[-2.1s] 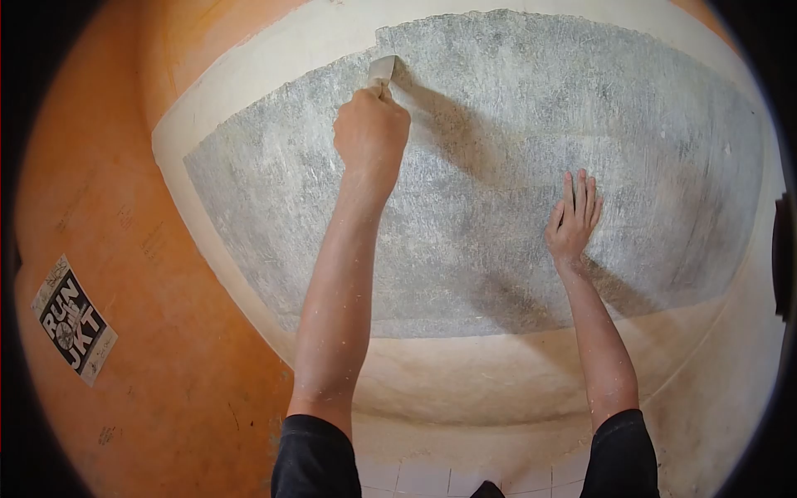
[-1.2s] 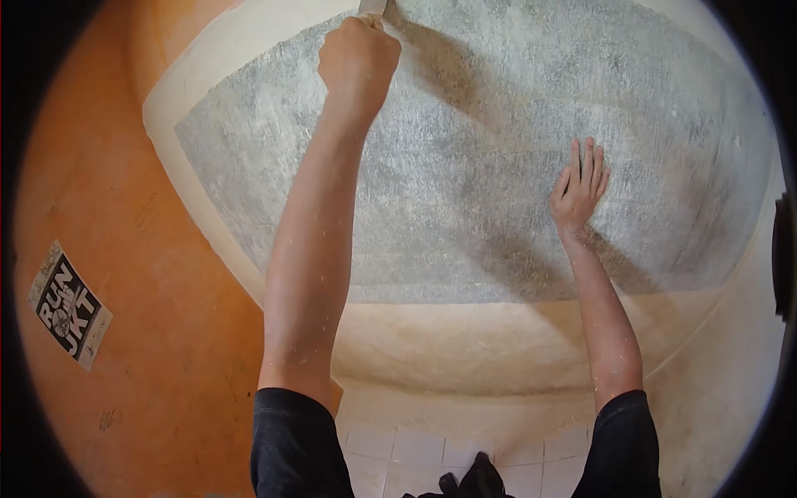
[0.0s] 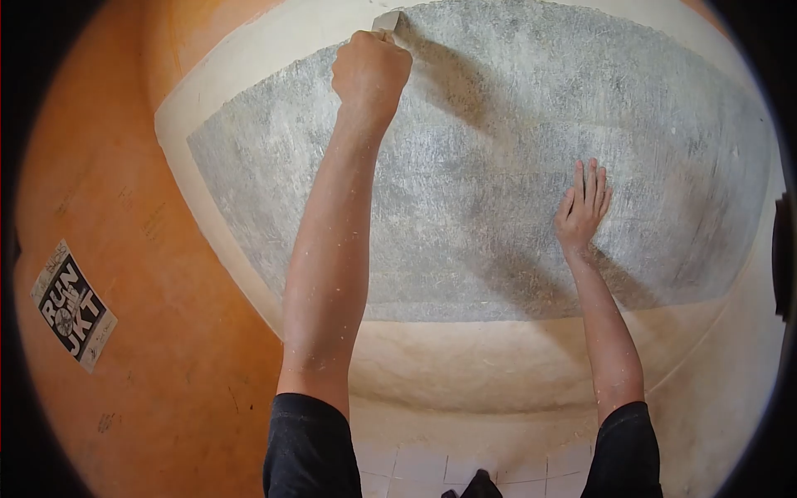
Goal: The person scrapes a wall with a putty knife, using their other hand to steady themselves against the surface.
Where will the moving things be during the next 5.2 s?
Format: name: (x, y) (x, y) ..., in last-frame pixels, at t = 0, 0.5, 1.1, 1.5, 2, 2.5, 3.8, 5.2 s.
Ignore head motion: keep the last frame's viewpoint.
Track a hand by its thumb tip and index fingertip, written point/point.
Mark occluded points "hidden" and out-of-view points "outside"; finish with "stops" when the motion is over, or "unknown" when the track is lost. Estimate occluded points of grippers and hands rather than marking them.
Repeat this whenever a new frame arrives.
putty knife with green handle: (384, 34) (382, 33) (396, 26) (397, 74) (377, 42) (374, 44) (384, 51) (371, 37)
left hand: (389, 51)/(386, 54) (384, 57)/(381, 57) (403, 34)/(399, 34) (401, 88)/(395, 81) (379, 48)/(370, 46) (380, 48)/(364, 47) (395, 57)/(382, 56) (380, 44)/(375, 44)

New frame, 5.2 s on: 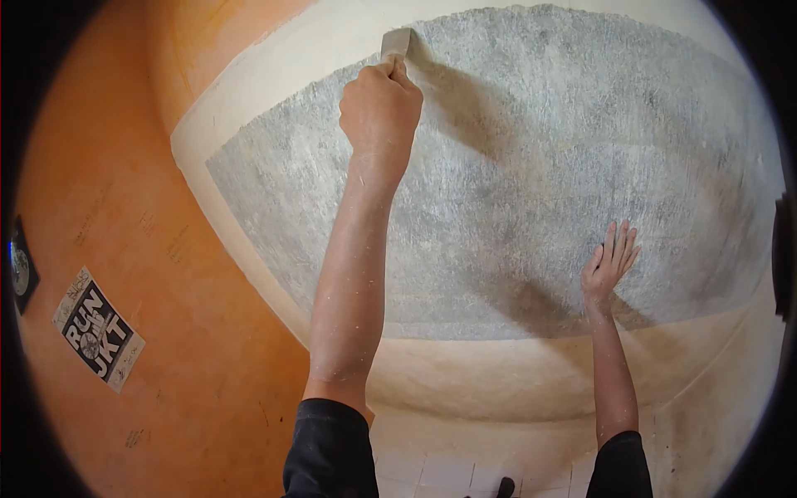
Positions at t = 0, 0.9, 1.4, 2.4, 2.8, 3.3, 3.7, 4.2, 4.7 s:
putty knife with green handle: (392, 59) (391, 62) (384, 69) (385, 77) (378, 64) (378, 59) (363, 86) (368, 100) (364, 81)
left hand: (403, 67)/(397, 65) (404, 74)/(397, 71) (393, 78)/(385, 78) (384, 90)/(391, 86) (380, 88)/(384, 89) (388, 65)/(386, 70) (369, 102)/(372, 104) (374, 107)/(374, 115) (371, 97)/(372, 100)

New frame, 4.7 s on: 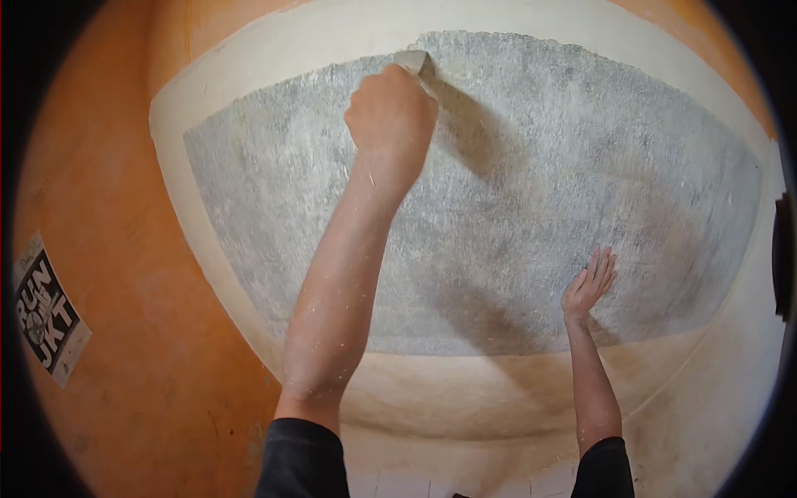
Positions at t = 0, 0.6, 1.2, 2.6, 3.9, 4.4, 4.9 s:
putty knife with green handle: (406, 71) (402, 67) (406, 54) (424, 334) (441, 254) (442, 270) (378, 288)
left hand: (413, 88)/(406, 93) (407, 81)/(398, 85) (406, 75)/(395, 83) (430, 342)/(420, 327) (449, 267)/(439, 248) (453, 281)/(443, 266) (385, 298)/(376, 283)

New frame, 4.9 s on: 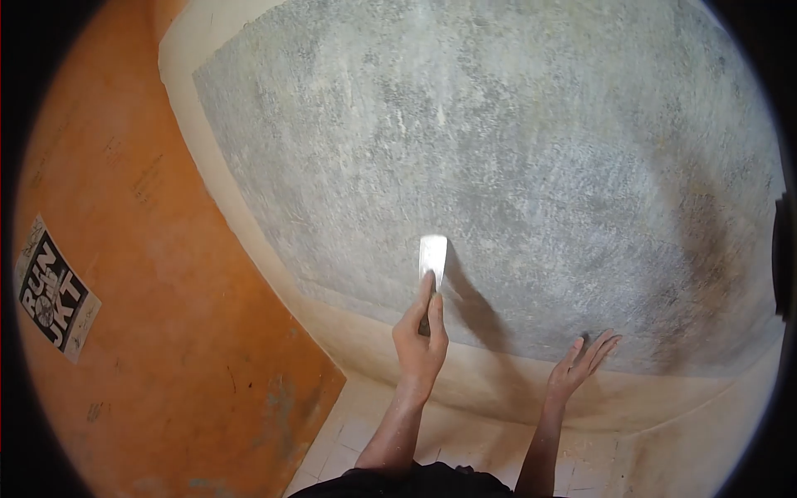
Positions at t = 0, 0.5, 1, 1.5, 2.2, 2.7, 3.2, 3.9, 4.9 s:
putty knife with green handle: (430, 283) (383, 290) (401, 276) (498, 167) outside outside outside outside outside
left hand: (438, 299)/(428, 275) (388, 308)/(381, 285) (392, 305)/(394, 268) (325, 260)/(335, 247) (317, 255)/(325, 241) (281, 169)/(283, 148) (292, 168)/(293, 143) (293, 171)/(293, 145) (295, 178)/(294, 149)
right hand: (583, 342)/(611, 330) (483, 324)/(520, 313) (412, 312)/(414, 293) (483, 221)/(499, 168) (479, 17)/outside (497, 1)/outside (510, 26)/outside (495, 12)/(509, 6) (482, 22)/outside

